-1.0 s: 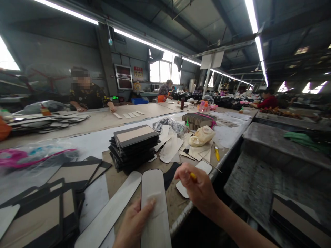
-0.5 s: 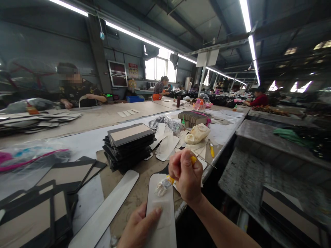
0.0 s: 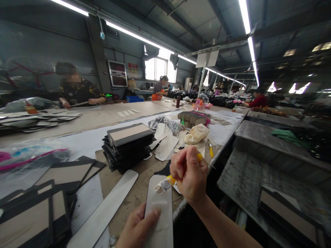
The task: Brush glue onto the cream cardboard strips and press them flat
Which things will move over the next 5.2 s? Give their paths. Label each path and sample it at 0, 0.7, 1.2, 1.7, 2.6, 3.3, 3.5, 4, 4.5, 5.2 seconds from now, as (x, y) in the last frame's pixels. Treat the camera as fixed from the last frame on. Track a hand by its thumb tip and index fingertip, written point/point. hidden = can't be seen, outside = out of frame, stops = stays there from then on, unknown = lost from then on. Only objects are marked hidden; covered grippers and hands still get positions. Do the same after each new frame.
yellow-handled glue brush: (176, 176) (171, 196) (175, 193) (173, 191) (174, 190) (181, 177) (181, 188) (181, 192) (182, 197) (184, 210)
cream cardboard strip: (159, 218) (153, 219) (157, 221) (158, 220) (160, 216) (158, 216) (156, 223) (151, 214) (155, 214) (158, 197)
left hand: (161, 207)/(163, 208) (156, 198)/(161, 196) (153, 194)/(155, 200) (150, 207)/(148, 200) (163, 198)/(163, 198) (164, 198)/(162, 201) (163, 198)/(163, 200) (158, 213)/(155, 214) (163, 205)/(164, 211) (144, 205)/(154, 183)
right hand: (191, 147)/(179, 164) (166, 202)/(155, 193) (162, 189)/(172, 198) (162, 190)/(167, 196) (163, 189)/(169, 194) (165, 179)/(169, 173) (160, 186)/(164, 183) (165, 171)/(169, 173) (166, 172)/(171, 181) (179, 172)/(181, 182)

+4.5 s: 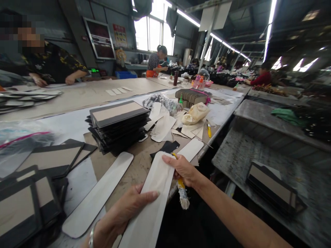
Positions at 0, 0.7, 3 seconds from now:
yellow-handled glue brush: (180, 180) (183, 194) (150, 150)
cream cardboard strip: (151, 198) (155, 180) (153, 152)
left hand: (160, 190)/(161, 193) (139, 188)/(149, 168) unknown
right hand: (162, 156)/(168, 164) (178, 156)/(180, 166) (145, 154)/(148, 155)

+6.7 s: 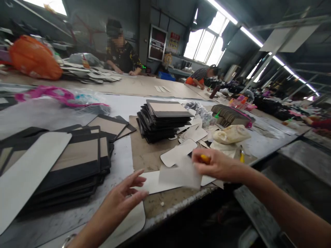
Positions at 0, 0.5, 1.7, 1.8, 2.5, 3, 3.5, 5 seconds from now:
yellow-handled glue brush: (208, 160) (185, 238) (189, 173) (193, 174) (203, 183) stops
cream cardboard strip: (163, 180) (163, 180) (158, 184) (159, 184) (156, 186) (160, 185) stops
thin translucent white strip: (181, 174) (160, 245) (161, 180) stops
left hand: (146, 189)/(144, 173) (148, 224)/(143, 242) (140, 178)/(134, 185) (139, 179)/(134, 186) (140, 180)/(133, 187) (140, 178)/(135, 185) (141, 177)/(135, 185) (138, 179)/(134, 179)
right hand: (199, 168)/(201, 169) outside (183, 173)/(184, 176) (186, 173)/(187, 176) stops

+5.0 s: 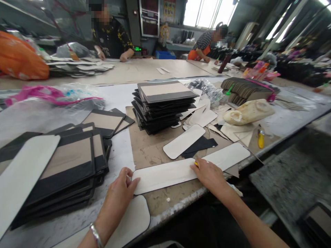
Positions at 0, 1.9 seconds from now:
yellow-handled glue brush: (212, 176) (182, 172)
cream cardboard strip: (165, 175) (158, 177)
thin translucent white strip: (165, 176) (158, 177)
right hand: (193, 164)/(195, 165) (159, 168)/(158, 167)

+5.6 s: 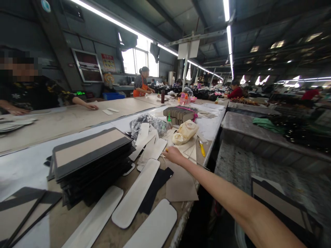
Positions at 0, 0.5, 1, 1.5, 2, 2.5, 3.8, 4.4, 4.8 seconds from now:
yellow-handled glue brush: (167, 151) (161, 134) (163, 156) outside outside (183, 213) (179, 206) (179, 207) (189, 213)
cream cardboard strip: (153, 229) (153, 229) (153, 229) (153, 229) (153, 229) outside (143, 244) (143, 244) outside
thin translucent white strip: hidden (153, 147) (134, 155) outside outside outside outside outside outside
right hand: (164, 153)/(166, 155) (159, 135)/(160, 136) (151, 158)/(154, 160) outside outside (170, 215)/(177, 226) (171, 208)/(176, 213) stops

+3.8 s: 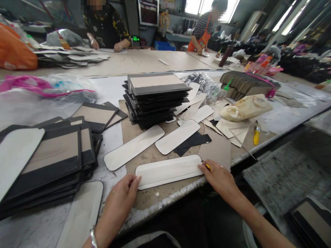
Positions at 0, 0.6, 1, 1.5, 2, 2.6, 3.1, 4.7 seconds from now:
yellow-handled glue brush: (209, 167) (209, 168) (218, 177) (216, 176) (218, 177) (208, 166) (206, 165) (234, 181)
left hand: (139, 176)/(138, 186) (140, 174)/(138, 186) (142, 175)/(137, 187) (142, 176)/(136, 187) (141, 176)/(138, 185) (140, 175)/(139, 185) (141, 178)/(142, 173) (162, 205)/(160, 178)
right hand: (202, 164)/(203, 170) (201, 165)/(203, 170) (202, 165)/(203, 169) (202, 165)/(202, 169) (201, 165)/(203, 169) (200, 165)/(203, 169) (201, 165)/(203, 168) (210, 164)/(209, 165)

